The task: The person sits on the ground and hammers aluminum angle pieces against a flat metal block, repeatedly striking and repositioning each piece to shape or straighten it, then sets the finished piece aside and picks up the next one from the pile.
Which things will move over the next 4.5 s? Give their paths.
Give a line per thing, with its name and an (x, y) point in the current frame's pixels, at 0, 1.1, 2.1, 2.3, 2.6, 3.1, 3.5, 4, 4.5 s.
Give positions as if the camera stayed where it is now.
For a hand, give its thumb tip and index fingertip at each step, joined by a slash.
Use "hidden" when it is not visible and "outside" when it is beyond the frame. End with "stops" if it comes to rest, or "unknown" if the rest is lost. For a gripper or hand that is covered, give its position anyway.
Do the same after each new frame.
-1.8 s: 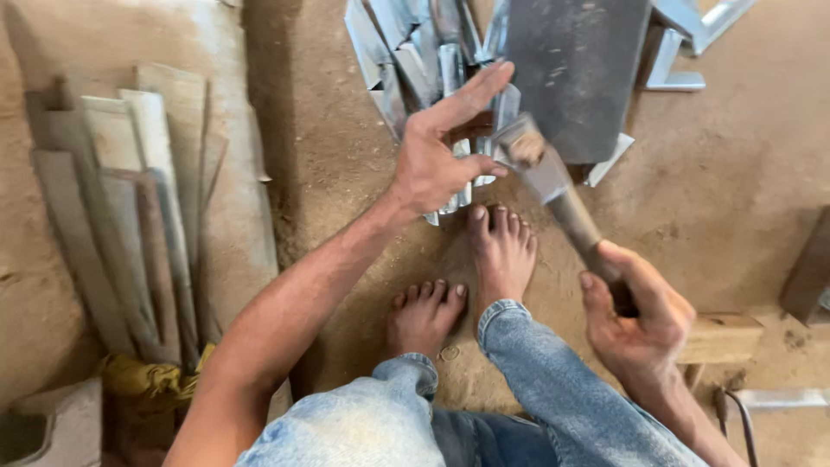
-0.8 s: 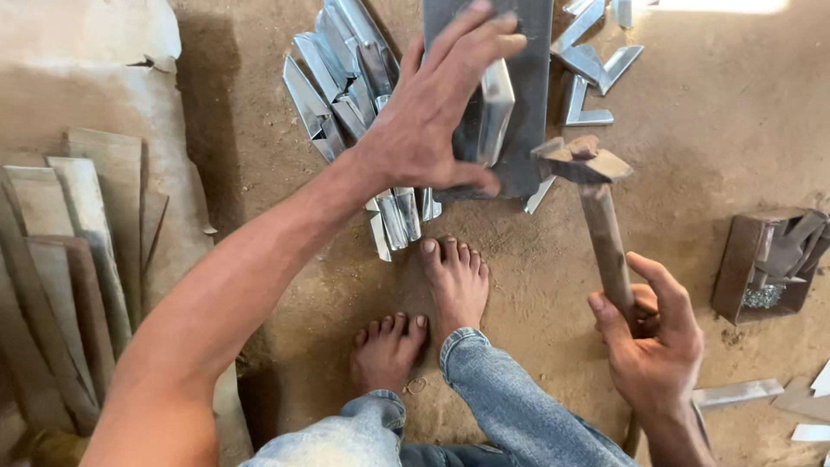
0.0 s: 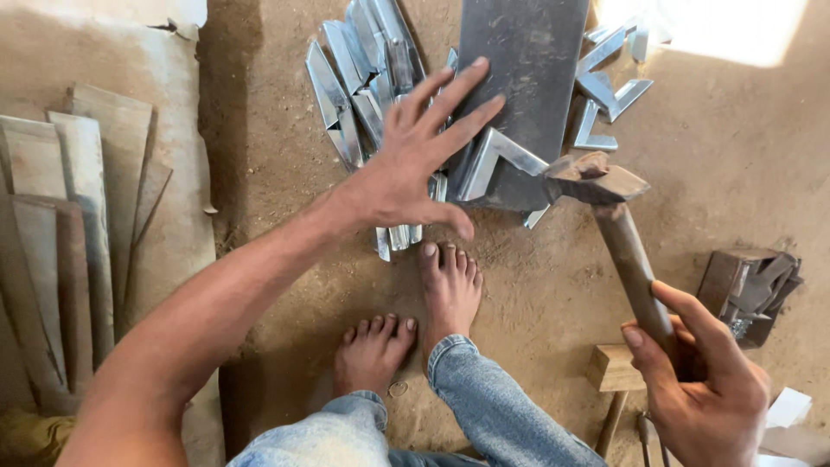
metal hammer with wooden handle: (621, 243) (582, 233) (539, 234) (593, 219) (598, 199) (625, 216) (526, 264) (533, 243) (528, 279)
notched aluminum angle piece: (495, 149) (487, 146) (500, 152) (487, 161) (495, 153) (419, 161) (453, 161) (448, 191) (451, 174)
left hand: (474, 250)/(499, 100) (464, 226)/(505, 78) (478, 238)/(509, 82) (482, 231)/(515, 80) (474, 229)/(511, 75) (470, 227)/(452, 147) (470, 211)/(449, 150) (474, 222)/(444, 134) (471, 222)/(462, 153)
right hand: (639, 337)/(671, 291) (573, 278)/(599, 266) (554, 281)/(568, 266) (595, 286)/(633, 254) (596, 269)/(624, 220) (612, 281)/(651, 243) (558, 326)/(574, 294) (555, 303)/(567, 272) (560, 340)/(578, 314)

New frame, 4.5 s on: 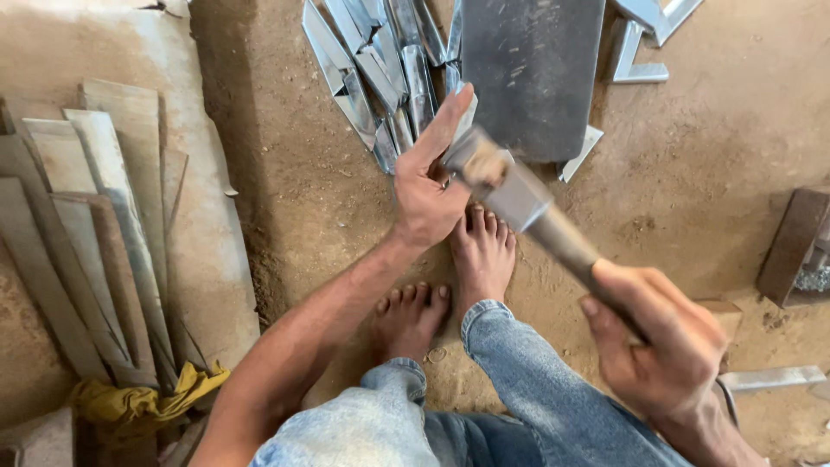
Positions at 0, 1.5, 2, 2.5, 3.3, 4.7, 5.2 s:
metal hammer with wooden handle: (545, 223) (556, 266) (556, 266) (556, 266) (538, 260) (534, 232) (646, 208)
notched aluminum angle piece: (463, 119) (639, 94) stops
notched aluminum angle piece: hidden (396, 186) (547, 268) (509, 231) (496, 245) (475, 133) (524, 46)
left hand: (484, 168)/(466, 89) (411, 210)/(392, 211) (542, 282)/(527, 199) (508, 188)/(521, 182) (503, 276)/(479, 188) (500, 178)/(483, 70) (532, 116)/outside
right hand: (588, 290)/(607, 259) (566, 273)/(569, 256) (533, 296)/(592, 217) (520, 268)/(540, 230) (532, 299)/(558, 250) (558, 273)/(578, 250) (622, 285)/(684, 252)

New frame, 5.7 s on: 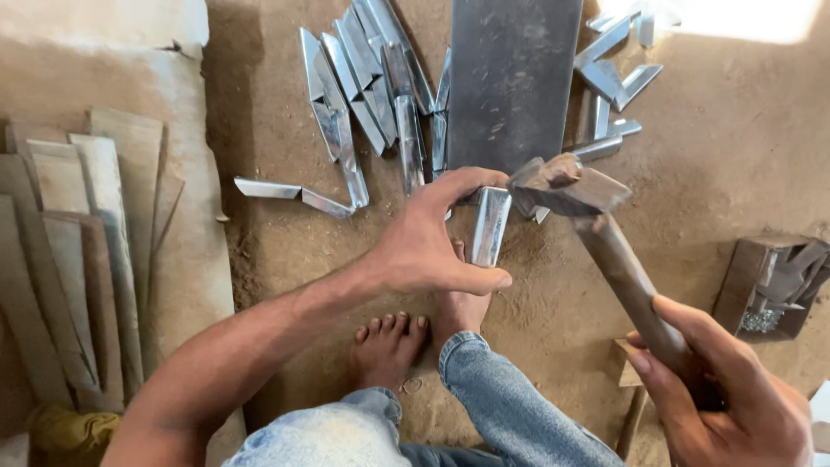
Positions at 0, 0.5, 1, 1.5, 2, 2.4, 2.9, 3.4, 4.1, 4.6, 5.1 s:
metal hammer with wooden handle: (619, 266) (616, 248) (570, 198) (554, 236) (627, 264) (605, 225) (577, 207) (591, 198) (517, 275) (497, 264) (561, 262)
notched aluminum angle piece: (489, 227) (486, 144) (486, 148) (484, 150) (510, 129) (501, 135) (486, 155) (493, 146) (446, 177) (453, 178) (423, 211)
left hand: (496, 272)/(503, 179) (470, 246)/(483, 98) (471, 236)/(487, 81) (466, 232)/(492, 76) (549, 130)/(502, 49) (488, 223)/(499, 59) (479, 224)/(503, 72) (480, 221)/(507, 59) (455, 225)/(447, 158) (473, 222)/(460, 138) (437, 240)/(434, 185)
right hand: (640, 355)/(666, 301) (629, 330)/(664, 283) (577, 260)/(603, 219) (561, 275)/(583, 257) (616, 307)/(646, 304) (608, 244)/(621, 244) (583, 269)/(612, 228) (581, 262)/(616, 218) (553, 321)/(570, 300) (540, 310)/(543, 287) (575, 310)/(595, 278)

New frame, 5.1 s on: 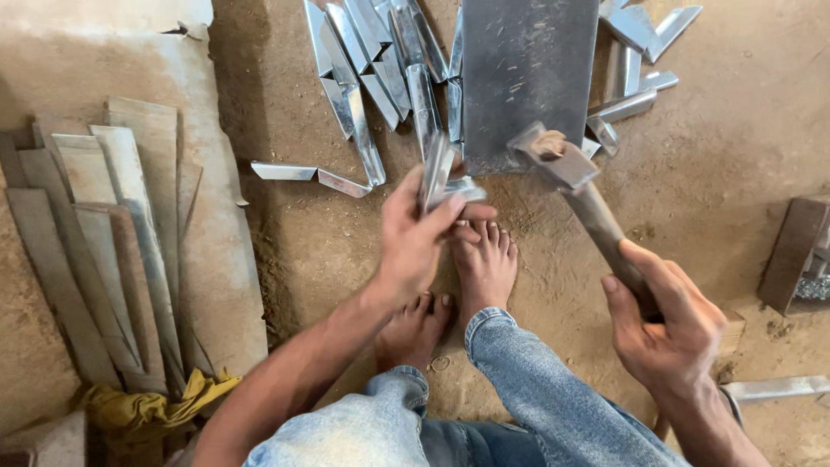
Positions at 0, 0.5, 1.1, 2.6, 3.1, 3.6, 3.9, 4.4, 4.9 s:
metal hammer with wooden handle: (593, 218) (526, 222) (575, 269) (603, 243) stops
notched aluminum angle piece: (441, 179) (468, 149) (478, 141) (609, 83) stops
notched aluminum angle piece: (316, 174) (316, 174) (316, 174) (508, 247) (510, 223) (519, 256) (497, 237) (491, 246) (515, 274)
left hand: (456, 207)/(451, 149) (492, 186)/(476, 95) (490, 203)/(478, 80) (534, 214)/(529, 204) (526, 216)/(511, 173) (499, 224)/(523, 232) (498, 212)/(509, 210) (507, 210)/(509, 215) (542, 248)/(528, 236)
right hand: (609, 274)/(631, 237) (569, 273)/(572, 242) (585, 311)/(621, 287) (510, 279)/(526, 252) (511, 269)/(533, 230) (523, 279)/(537, 237) (514, 277)/(532, 238) (501, 283)/(516, 251) (502, 279)/(513, 282)

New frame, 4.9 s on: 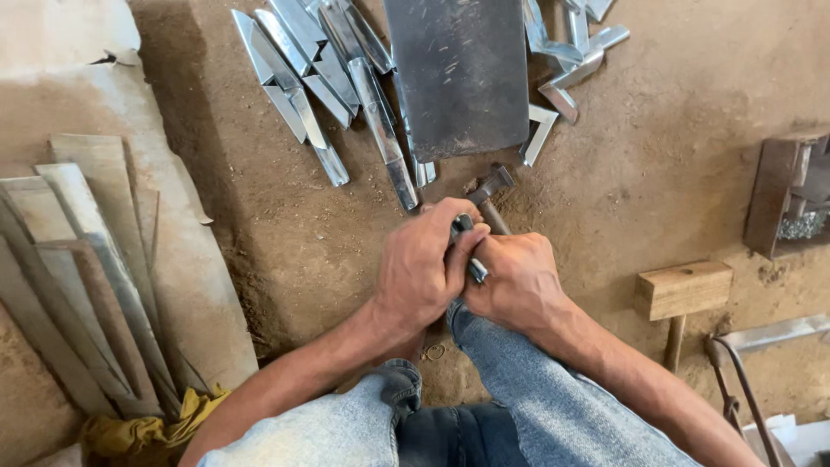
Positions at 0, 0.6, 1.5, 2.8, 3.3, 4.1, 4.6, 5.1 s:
metal hammer with wooden handle: (494, 218) (494, 218) (469, 194) (471, 197) (583, 166) (590, 159) (520, 95) (501, 126)
notched aluminum angle piece: (468, 249) (479, 260) (374, 128) (374, 129) (408, 41) (375, 101) (392, 69) (372, 79)
left hand: (485, 220)/(474, 210) (483, 285)/(479, 201) (439, 175)/(389, 63) (426, 175)/(387, 73) (462, 132)/outside (442, 190)/(392, 34) (454, 181)/outside (437, 181)/outside
right hand: (461, 256)/(470, 258) (492, 287)/(472, 269) (515, 253)/(526, 209) (531, 249)/(537, 213) (592, 246)/(644, 201) (643, 244)/(677, 184) (573, 187)/(602, 126) (550, 198)/(580, 157)

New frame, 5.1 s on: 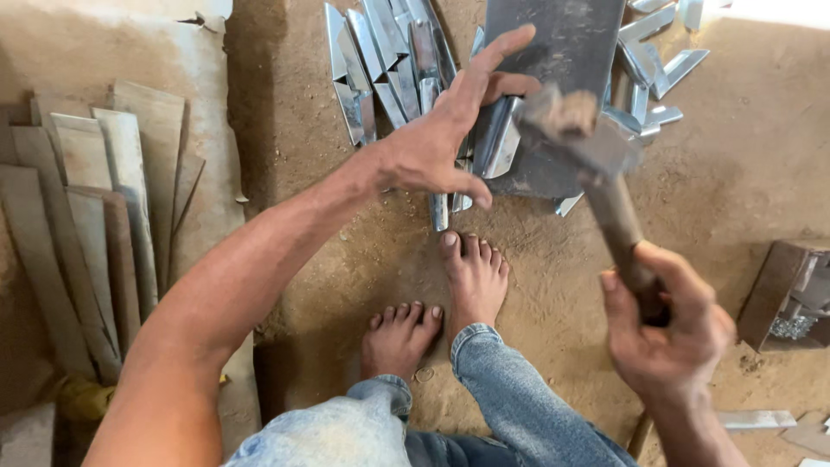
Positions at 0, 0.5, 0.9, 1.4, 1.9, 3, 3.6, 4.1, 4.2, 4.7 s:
metal hammer with wooden handle: (610, 201) (618, 244) (611, 216) (630, 201) (625, 166) (592, 251) (545, 279) (533, 240) (574, 262) (517, 294)
notched aluminum angle piece: (503, 130) (528, 146) (529, 128) (528, 132) (525, 134) (458, 222) (471, 171) (464, 174) (456, 172) (650, 85)
left hand: (500, 225)/(526, 26) (545, 161)/(563, 40) (520, 211)/(545, 55) (508, 215)/(533, 51) (507, 222)/(532, 57) (462, 235)/(470, 189) (471, 207)/(481, 138) (473, 210)/(464, 135) (447, 179)/(433, 122) (464, 122)/(434, 107)
right hand: (604, 266)/(650, 238) (622, 266)/(641, 263) (629, 244)/(642, 245) (623, 262)/(670, 242) (633, 260)/(666, 210) (605, 313)/(635, 284) (582, 333)/(604, 314) (560, 304)/(574, 273) (587, 316)/(604, 291) (534, 337)/(538, 323)

